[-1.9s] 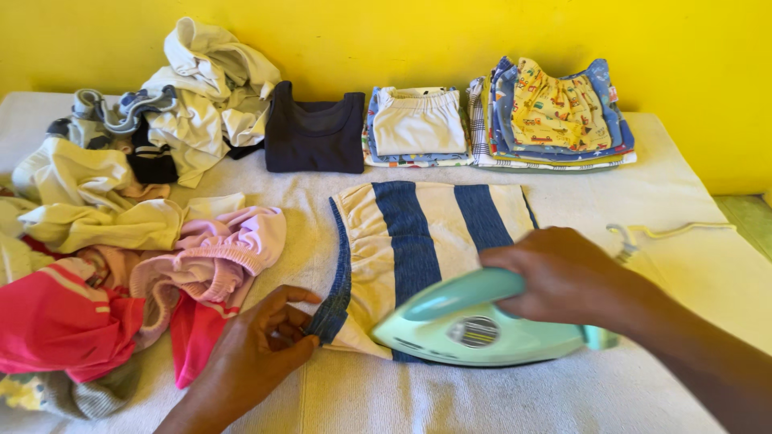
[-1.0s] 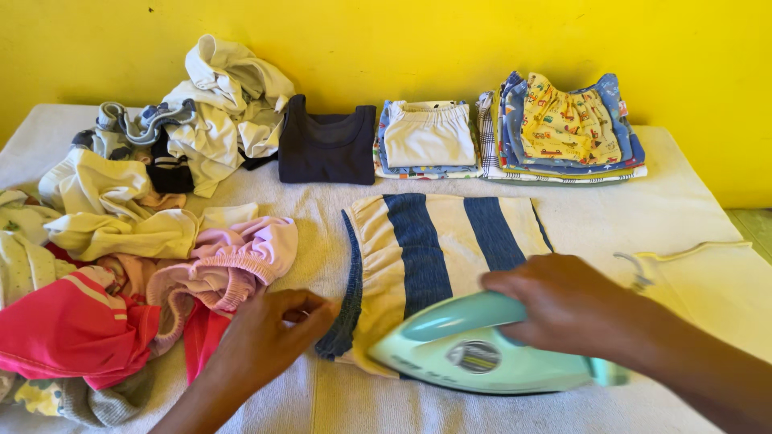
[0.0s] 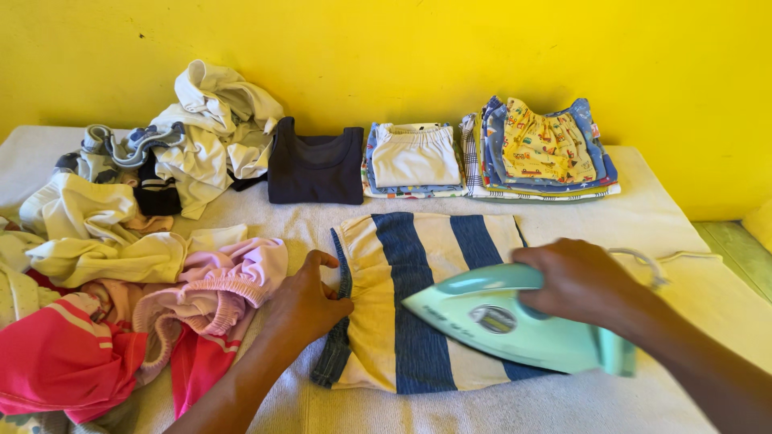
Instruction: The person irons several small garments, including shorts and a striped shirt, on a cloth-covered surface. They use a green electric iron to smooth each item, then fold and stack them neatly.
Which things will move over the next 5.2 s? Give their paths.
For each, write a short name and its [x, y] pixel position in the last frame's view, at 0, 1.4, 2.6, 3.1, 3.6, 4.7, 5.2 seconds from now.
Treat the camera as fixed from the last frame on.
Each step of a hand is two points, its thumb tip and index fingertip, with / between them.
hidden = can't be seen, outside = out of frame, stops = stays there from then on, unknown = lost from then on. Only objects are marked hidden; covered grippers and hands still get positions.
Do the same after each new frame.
mint green electric iron: [519, 318] [446, 268] [537, 288] [564, 327] [458, 333] [494, 333] [528, 300]
left hand: [347, 306]/[332, 266] [341, 250]/[337, 230] [346, 325]/[339, 279] [328, 361]/[336, 326] [306, 353]/[318, 338] [343, 311]/[337, 287] [343, 290]/[334, 266]
right hand: [519, 301]/[511, 273] [455, 244]/[455, 218] [538, 271]/[535, 258] [565, 312]/[567, 296] [475, 316]/[463, 290] [501, 317]/[493, 289] [532, 282]/[520, 250]

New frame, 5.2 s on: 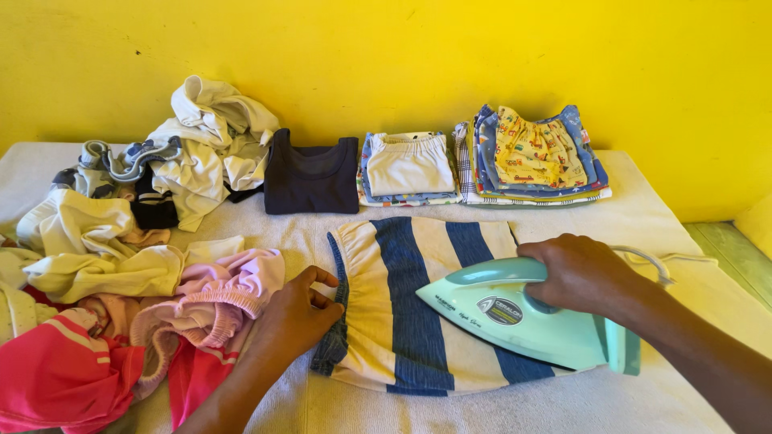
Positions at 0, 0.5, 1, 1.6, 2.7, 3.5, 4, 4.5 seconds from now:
mint green electric iron: [525, 313] [500, 291] [444, 279] [429, 265] [428, 270] [472, 313] [539, 352] [585, 380]
left hand: [339, 308]/[330, 284] [342, 289]/[331, 267] [342, 281]/[327, 260] [338, 258]/[320, 246] [344, 261]/[336, 250] [335, 366]/[334, 343] [339, 370]/[347, 350] [459, 332]/[449, 285]
right hand: [528, 295]/[515, 263] [505, 273]/[491, 245] [456, 260]/[446, 238] [444, 245]/[432, 218] [437, 248]/[432, 225] [488, 297]/[477, 282] [545, 341]/[538, 322] [581, 357]/[574, 315]

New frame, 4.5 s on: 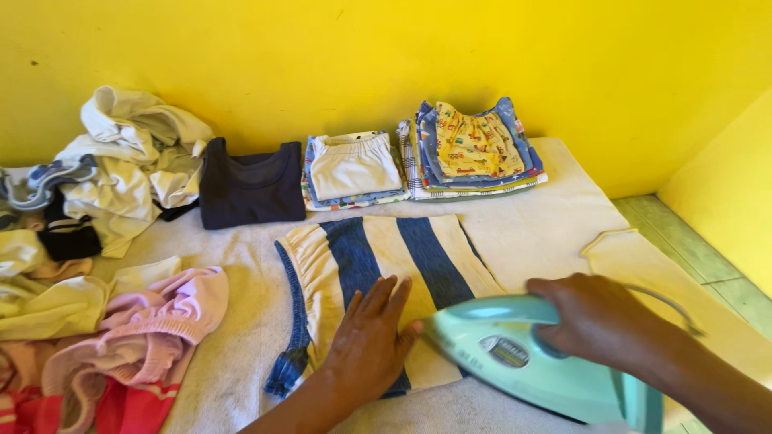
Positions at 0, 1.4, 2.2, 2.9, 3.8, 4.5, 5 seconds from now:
mint green electric iron: [537, 356] [585, 347] [488, 349] [460, 352] [530, 339] [498, 297] [476, 273]
blue and cream striped shorts: [386, 301] [387, 307] [378, 302] [378, 302] [392, 313] [392, 316] [398, 310]
left hand: [416, 325]/[403, 278] [379, 281]/[371, 262] [318, 382]/[307, 310] [282, 390]/[271, 315] [393, 270]/[390, 249] [371, 263]/[366, 242] [361, 267]/[359, 259]
right hand: [532, 334]/[524, 295] [591, 324]/[585, 302] [497, 333]/[486, 310] [468, 341]/[458, 316] [543, 317]/[533, 292] [507, 268]/[500, 243] [485, 246]/[477, 230]

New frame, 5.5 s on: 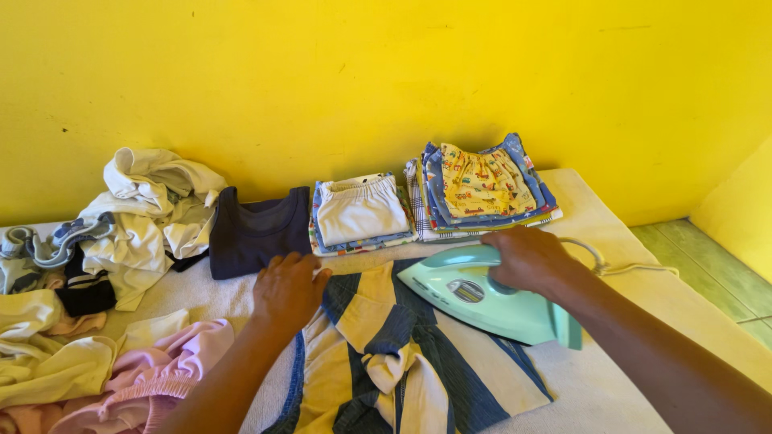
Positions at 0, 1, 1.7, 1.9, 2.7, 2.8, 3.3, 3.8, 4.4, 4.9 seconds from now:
mint green electric iron: [489, 295] [382, 272] [380, 272] [421, 275] [478, 266] [500, 270] [581, 239] [621, 264] stops
left hand: [332, 274]/[321, 272] [305, 290]/[295, 282] [303, 291]/[294, 285] [303, 291]/[294, 284] [305, 294]/[296, 286] [307, 294]/[296, 283] [389, 385]/[381, 338] [410, 314]/[407, 304] [436, 256]/[432, 254] [439, 259]/[436, 241]
right hand: [494, 271]/[482, 244] [396, 255]/[383, 234] [393, 255]/[379, 234] [430, 258]/[415, 235] [486, 251]/[473, 225] [510, 253]/[497, 224] [601, 238]/[614, 232] [627, 295]/[653, 291] [440, 405]/[438, 391] [528, 394]/[536, 389]

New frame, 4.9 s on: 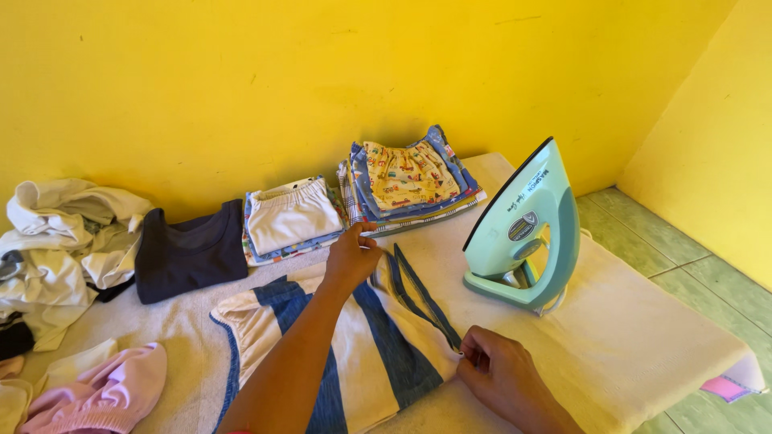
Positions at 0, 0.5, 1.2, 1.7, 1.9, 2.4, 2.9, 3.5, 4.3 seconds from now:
blue and cream striped shorts: [344, 344] [344, 348] [352, 342] [354, 323] [354, 323] [354, 323] [354, 323] [356, 337] [339, 336]
yellow printed shorts: [410, 175] [410, 175] [410, 175] [410, 175] [408, 168] [386, 171] [292, 191] [289, 202] [289, 202]
left hand: [376, 248]/[373, 232] [379, 249]/[375, 246] [388, 250]/[394, 237] [375, 205]/[375, 207] [376, 192]/[381, 204] [374, 168]/[373, 158] [273, 205]/[265, 189] [292, 289]/[286, 278] [385, 248]/[385, 244]
right hand: [463, 361]/[470, 356] [456, 358]/[473, 355] [480, 358]/[497, 359] [404, 216]/[403, 199] [399, 196]/[397, 188] [419, 188]/[427, 173] [343, 204]/[333, 188] [382, 261]/[368, 247] [435, 314]/[450, 310]

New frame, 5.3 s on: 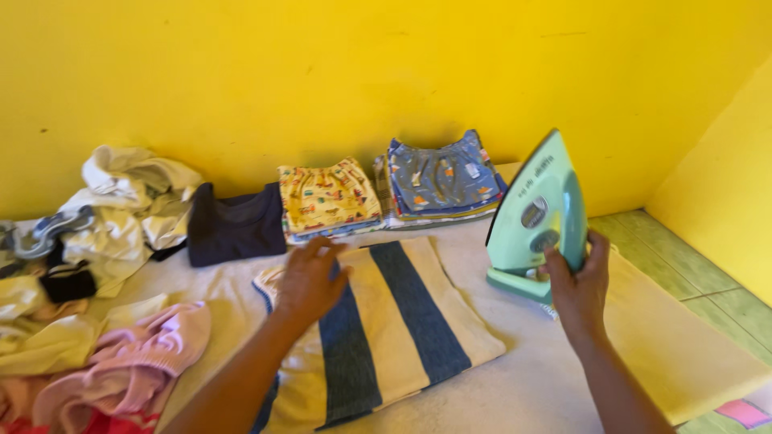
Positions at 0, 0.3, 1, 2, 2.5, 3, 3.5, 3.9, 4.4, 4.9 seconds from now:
mint green electric iron: [539, 222] [428, 259] [387, 262] [368, 256] [387, 262] [435, 265] [381, 283] [419, 310] [459, 322] [387, 350]
blue and cream striped shorts: [374, 332] [366, 331] [369, 322] [352, 314] [352, 314] [352, 314] [352, 314] [352, 314] [352, 314] [345, 312]
left hand: [350, 273]/[345, 249] [274, 272]/[264, 258] [271, 260]/[261, 266] [267, 268]/[250, 258] [279, 294]/[249, 249] [271, 308]/[242, 261] [280, 333]/[247, 275] [264, 402]/[267, 349] [262, 428]/[267, 387] [252, 414]/[262, 387]
right hand: [549, 246]/[577, 231] [429, 241]/[426, 212] [383, 249]/[379, 222] [367, 242]/[362, 221] [387, 251]/[387, 234] [427, 254]/[426, 239] [379, 269]/[376, 249] [415, 297]/[419, 281] [454, 310]/[459, 295] [391, 335]/[381, 309]

